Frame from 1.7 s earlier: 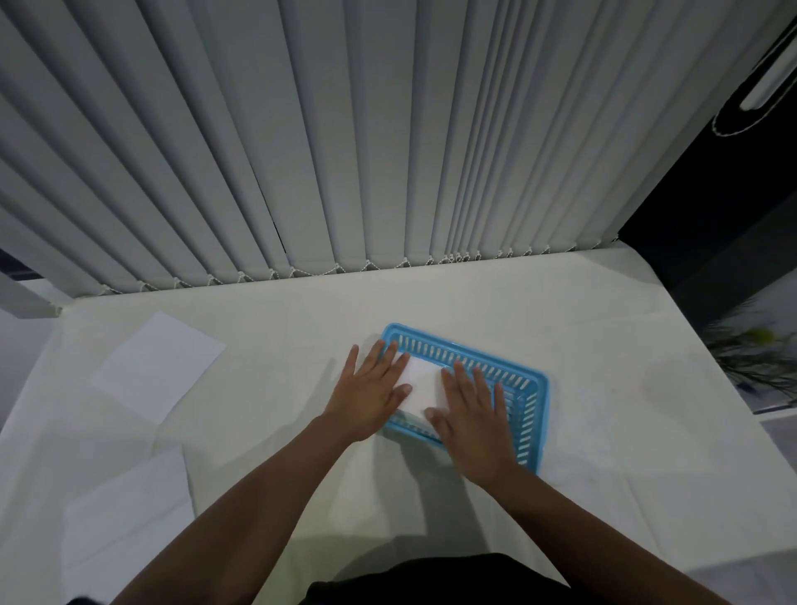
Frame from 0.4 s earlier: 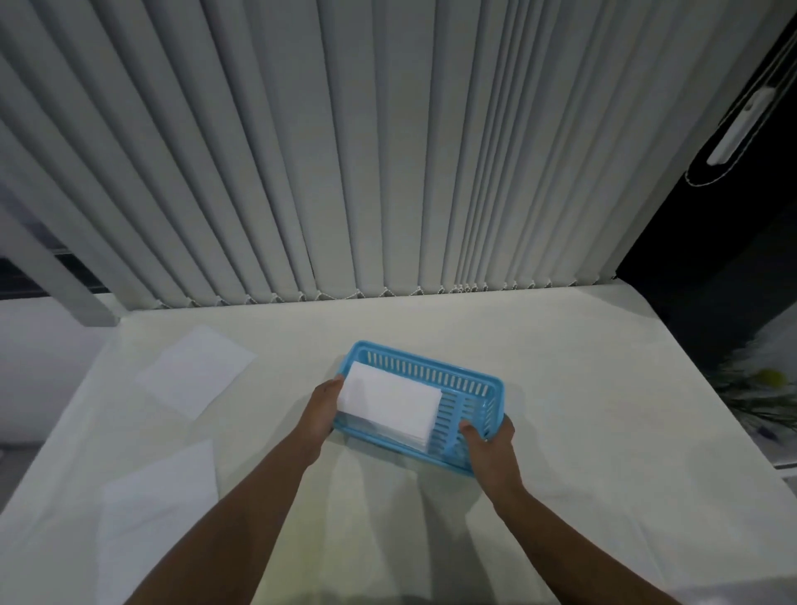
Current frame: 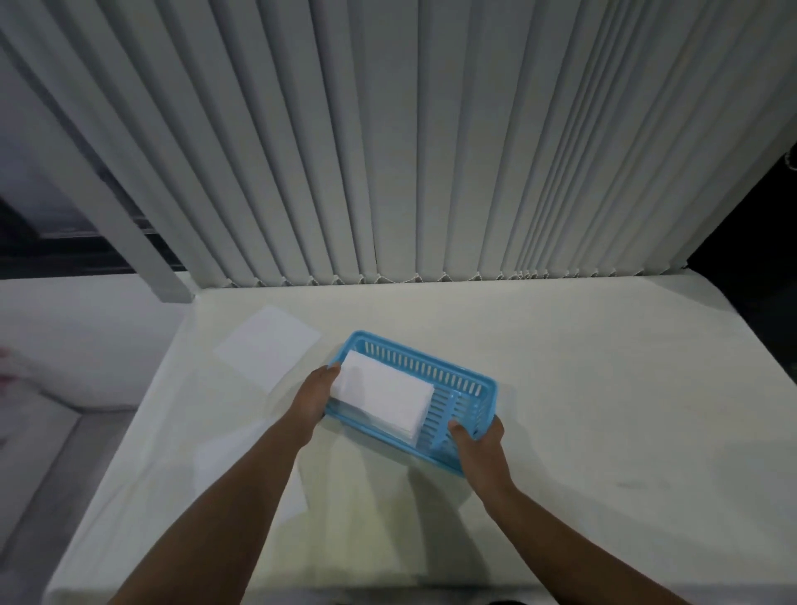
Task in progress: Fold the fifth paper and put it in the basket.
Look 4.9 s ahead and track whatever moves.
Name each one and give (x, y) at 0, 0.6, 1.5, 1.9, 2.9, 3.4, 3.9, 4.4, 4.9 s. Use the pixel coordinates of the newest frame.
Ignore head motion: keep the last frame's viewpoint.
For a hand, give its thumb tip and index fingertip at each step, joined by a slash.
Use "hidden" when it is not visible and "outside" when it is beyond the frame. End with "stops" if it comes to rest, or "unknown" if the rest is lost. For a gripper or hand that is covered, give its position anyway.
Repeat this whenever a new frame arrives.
blue plastic basket: (410, 400) (388, 407) (392, 414) stops
white paper sheet: (242, 469) (242, 469) (247, 482) (248, 483) (249, 506) (252, 513) (214, 432) (246, 414) (349, 383)
left hand: (337, 363)/(342, 369) (317, 384)/(307, 371) (212, 464)/(206, 432) (204, 453)/(208, 446) (226, 521)/(234, 492) (240, 496)/(235, 495) (224, 447)/(226, 428) (229, 411)/(239, 402) (306, 371)/(309, 378)
right hand: (452, 424)/(475, 413) (407, 453)/(468, 435) (261, 442)/(262, 419) (263, 432)/(269, 424) (260, 509)/(276, 461) (281, 515)/(298, 468) (248, 462)/(257, 487) (280, 430)/(283, 449) (388, 406)/(389, 413)

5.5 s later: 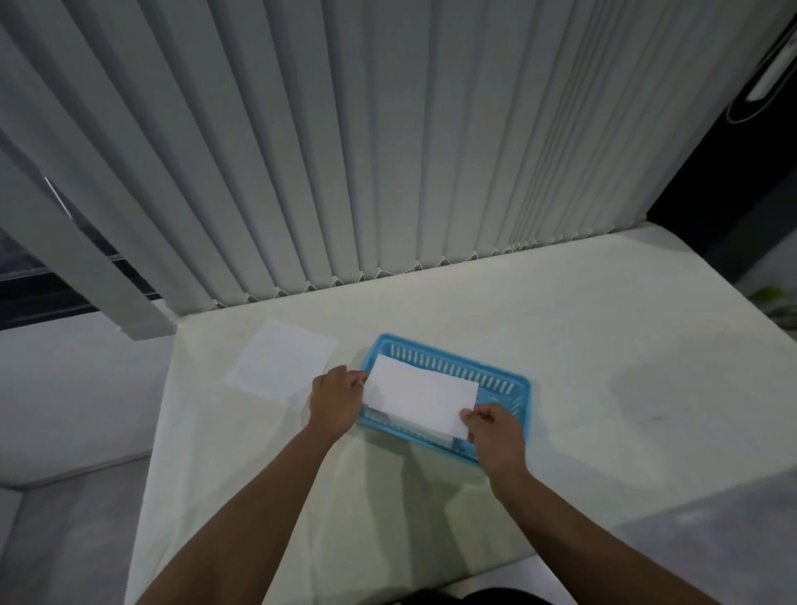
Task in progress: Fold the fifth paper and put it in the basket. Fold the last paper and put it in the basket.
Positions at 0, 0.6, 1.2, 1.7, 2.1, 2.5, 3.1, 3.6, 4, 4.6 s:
white paper sheet: (280, 363) (280, 363) (280, 363) (280, 363) (280, 363) (280, 363) (280, 363) (280, 363) (285, 366) (297, 364)
left hand: (349, 378)/(366, 375) (339, 376)/(367, 372) (341, 379)/(366, 373) (399, 393)/(399, 361) (409, 411)/(398, 366) (404, 410)/(389, 364) (290, 399)/(278, 380) (251, 370)/(232, 361) (248, 367)/(251, 363) (283, 384)/(282, 378)
right hand: (464, 410)/(465, 420) (454, 406)/(453, 412) (451, 401)/(454, 412) (422, 412)/(441, 378) (425, 424)/(447, 387) (430, 426)/(447, 391) (371, 359)/(366, 349) (299, 335)/(293, 328) (281, 335)/(260, 317) (318, 339)/(307, 346)

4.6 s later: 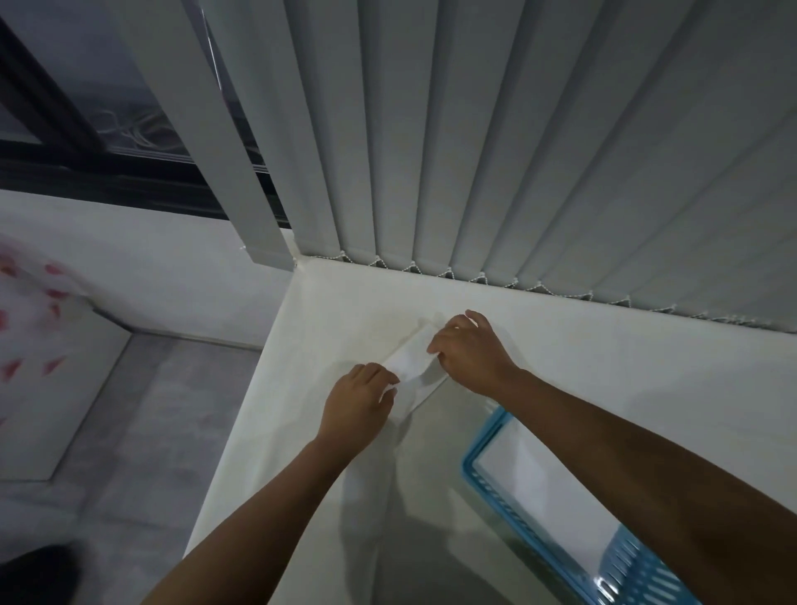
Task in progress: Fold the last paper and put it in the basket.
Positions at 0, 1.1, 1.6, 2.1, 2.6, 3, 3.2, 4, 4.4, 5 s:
white paper sheet: (412, 371) (423, 379) (499, 447) (573, 466) (565, 467) (559, 491) (562, 493) (552, 485) (553, 488) (559, 493)
left hand: (392, 391)/(392, 381) (416, 374)/(419, 368) (476, 438)/(483, 431) (550, 467)/(559, 462) (498, 436)/(503, 446) (480, 427)/(492, 439) (482, 419)/(501, 426) (471, 411)/(500, 406) (471, 424)/(491, 415) (516, 451)/(527, 412)
right hand: (445, 351)/(428, 350) (451, 396)/(452, 412) (516, 474)/(528, 500) (580, 533)/(581, 527) (600, 524)/(608, 552) (610, 557)/(619, 579) (619, 563)/(628, 586) (598, 542)/(597, 555) (617, 552)/(609, 577) (613, 546)/(624, 525)

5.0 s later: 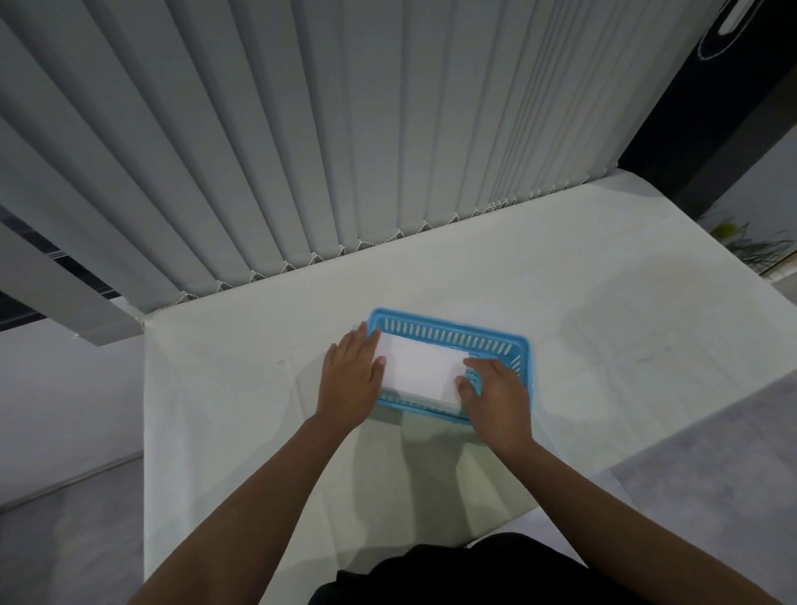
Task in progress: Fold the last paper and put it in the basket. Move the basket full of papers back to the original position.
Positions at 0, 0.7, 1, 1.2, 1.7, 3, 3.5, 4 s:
blue plastic basket: (445, 368) (445, 368) (445, 368) (445, 368) (442, 368) (585, 262) (581, 217) (582, 222)
left hand: (377, 356)/(374, 327) (409, 386)/(384, 336) (395, 384)/(372, 337) (388, 368)/(359, 330) (375, 338)/(368, 341) (544, 242)/(531, 259) (544, 199)/(532, 221) (546, 210)/(546, 221)
right hand: (461, 376)/(466, 362) (431, 396)/(450, 355) (448, 399)/(466, 360) (477, 392)/(497, 355) (490, 374)/(533, 353) (638, 242)/(638, 242) (624, 190)/(623, 194) (620, 193)/(620, 198)

